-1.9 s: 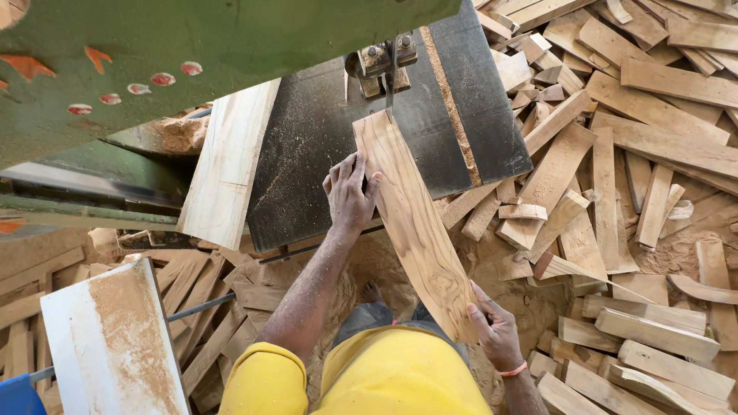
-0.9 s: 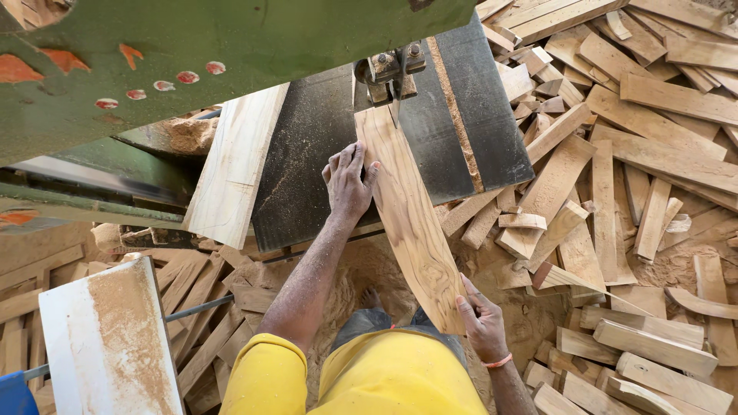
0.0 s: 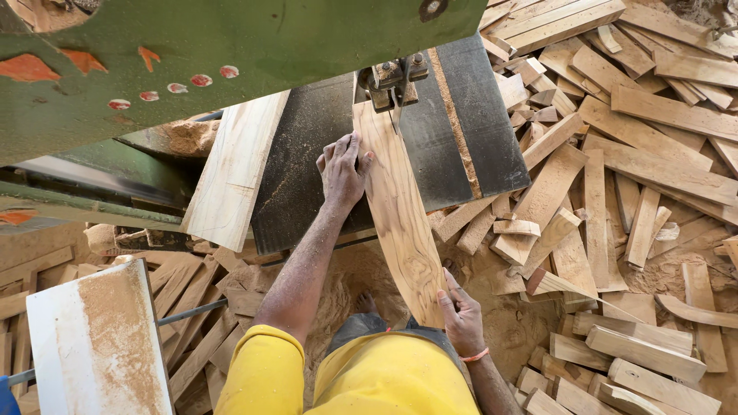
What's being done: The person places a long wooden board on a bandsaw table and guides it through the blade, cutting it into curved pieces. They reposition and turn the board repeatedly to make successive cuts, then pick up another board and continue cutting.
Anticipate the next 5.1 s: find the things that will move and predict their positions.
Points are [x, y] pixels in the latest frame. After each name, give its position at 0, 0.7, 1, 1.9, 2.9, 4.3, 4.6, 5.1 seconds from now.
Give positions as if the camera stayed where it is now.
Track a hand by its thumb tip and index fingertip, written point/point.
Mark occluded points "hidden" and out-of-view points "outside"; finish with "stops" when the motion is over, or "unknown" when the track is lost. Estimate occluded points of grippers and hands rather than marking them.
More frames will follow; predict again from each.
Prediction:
curved wooden board with dark grain: [399, 213] [392, 201] [389, 198] [386, 198] [399, 186] [400, 175] [399, 171] [396, 164]
left hand: [372, 154]/[354, 134] [369, 136]/[352, 115] [369, 132]/[352, 109] [370, 128]/[352, 106] [366, 159]/[332, 135] [384, 162]/[343, 145] [383, 156]/[343, 139] [380, 144]/[339, 124]
right hand: [439, 293]/[443, 270] [426, 284]/[431, 260] [423, 279]/[428, 256] [418, 277]/[422, 256] [471, 249]/[469, 234] [479, 222]/[474, 211] [476, 217]/[473, 205] [465, 212]/[462, 200]

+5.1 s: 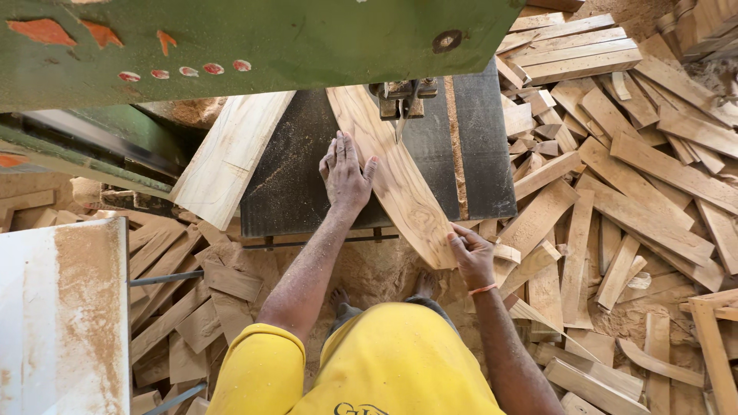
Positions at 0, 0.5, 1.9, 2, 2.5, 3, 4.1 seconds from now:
curved wooden board with dark grain: [392, 174] [392, 161] stops
left hand: [379, 153]/[344, 125] [381, 155]/[345, 127] [386, 165]/[354, 141] [385, 165]/[354, 141] [384, 156]/[354, 130] [385, 171]/[353, 146] [384, 164]/[354, 139]
right hand: [450, 232]/[449, 219] [442, 231]/[444, 215] [438, 230]/[441, 211] [437, 231]/[439, 212] [428, 227]/[435, 210] [434, 238]/[437, 218] [429, 234]/[434, 212]

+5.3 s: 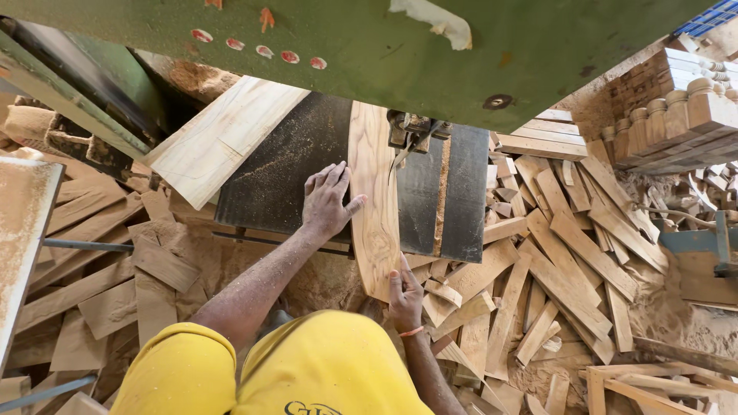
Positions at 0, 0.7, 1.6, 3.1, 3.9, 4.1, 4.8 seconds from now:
curved wooden board with dark grain: [374, 195] [375, 181] [374, 188] [375, 187] [371, 180] [372, 175] [372, 169]
left hand: [368, 198]/[346, 164] [374, 174]/[355, 141] [368, 194]/[348, 165] [366, 216]/[347, 188] [358, 203]/[342, 179] [357, 193]/[344, 170] [359, 183]/[347, 161]
right hand: [392, 271]/[401, 251] [383, 247]/[391, 229] [392, 265]/[399, 245] [387, 282]/[396, 255] [367, 269]/[382, 243] [359, 261]/[377, 235] [354, 250]/[375, 225]

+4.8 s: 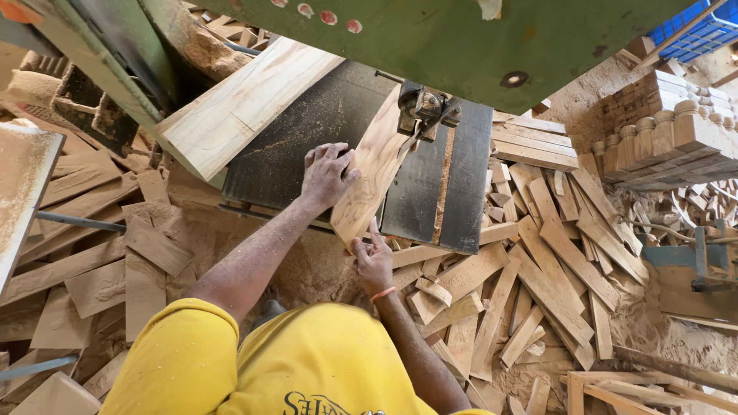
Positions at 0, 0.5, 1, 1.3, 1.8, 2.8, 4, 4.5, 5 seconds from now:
curved wooden board with dark grain: [376, 160] [376, 180] [375, 169] [376, 162] [376, 161] [375, 153] [366, 152] [365, 158] [413, 316]
left hand: [362, 172]/[352, 151] [363, 216]/[349, 194] [357, 189]/[346, 171] [358, 177]/[349, 159] [362, 170]/[351, 149] [376, 207]/[351, 153] [361, 204]/[338, 172] [362, 220]/[346, 182] [412, 325]/[415, 315]
right hand: [354, 238]/[375, 215] [386, 277]/[394, 249] [363, 255]/[377, 229] [356, 240]/[372, 218] [353, 233]/[373, 212] [337, 233]/[360, 217] [377, 257]/[391, 229] [379, 249]/[389, 234] [513, 414]/[527, 400]

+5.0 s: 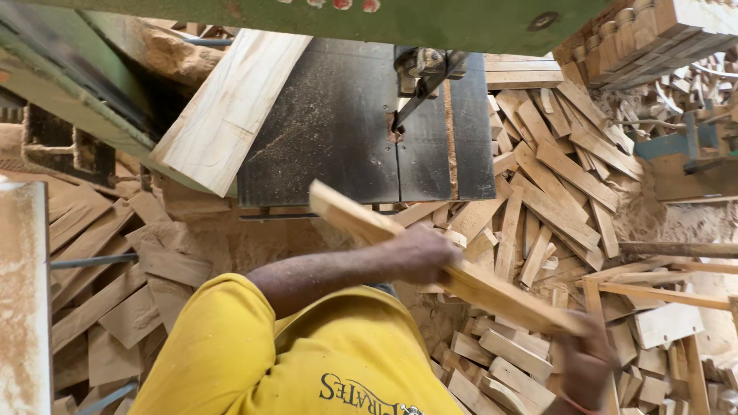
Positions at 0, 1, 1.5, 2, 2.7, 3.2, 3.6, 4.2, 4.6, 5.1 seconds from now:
curved wooden board with dark grain: [447, 265] [460, 208] [466, 174] [465, 171] [459, 182] [444, 203] [435, 216] [412, 227] [407, 230] [401, 228]
left hand: [450, 273]/[450, 264] [470, 194]/[461, 170] [466, 148]/[458, 138] [466, 144]/[457, 133] [457, 154]/[454, 144] [458, 179]/[448, 161] [452, 196]/[445, 177] [437, 207]/[433, 188] [432, 209]/[428, 192] [427, 209]/[426, 190]
right hand: [558, 327]/[568, 312] [495, 283]/[515, 239] [509, 243]/[522, 197] [509, 237]/[521, 191] [492, 257]/[511, 213] [457, 287]/[489, 247] [436, 305]/[474, 270] [395, 319]/[443, 289] [382, 318]/[433, 292] [370, 319]/[424, 293]

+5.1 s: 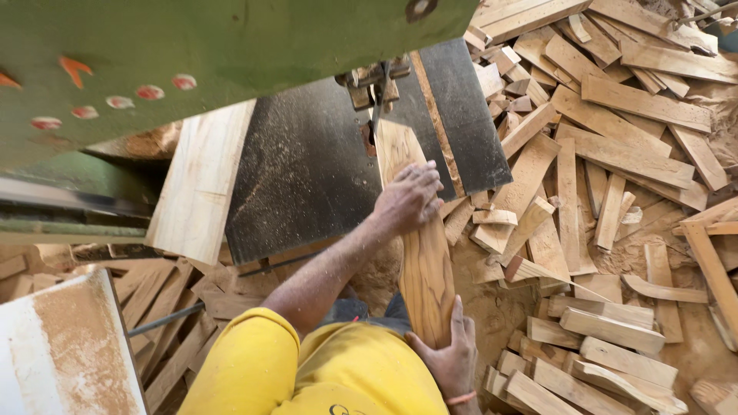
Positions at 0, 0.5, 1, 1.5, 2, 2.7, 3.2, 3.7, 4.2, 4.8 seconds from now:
curved wooden board with dark grain: [419, 231] [411, 229] [411, 221] [411, 217] [410, 208] [407, 201] [416, 194] [420, 187] [422, 186] [416, 182]
left hand: [443, 203]/[438, 182] [439, 202]/[434, 183] [449, 253]/[444, 228] [450, 238]/[444, 221] [448, 228]/[440, 212] [446, 214]/[437, 204] [452, 198]/[441, 191] [455, 188]/[444, 177] [463, 193]/[450, 184] [454, 185]/[443, 178]
right hand: [407, 335]/[462, 296] [397, 330]/[451, 293] [397, 324]/[451, 287] [403, 314]/[454, 277] [401, 307]/[452, 267] [402, 295]/[451, 255] [416, 282]/[462, 241] [429, 273]/[470, 229] [433, 276]/[474, 232] [421, 268]/[465, 224]

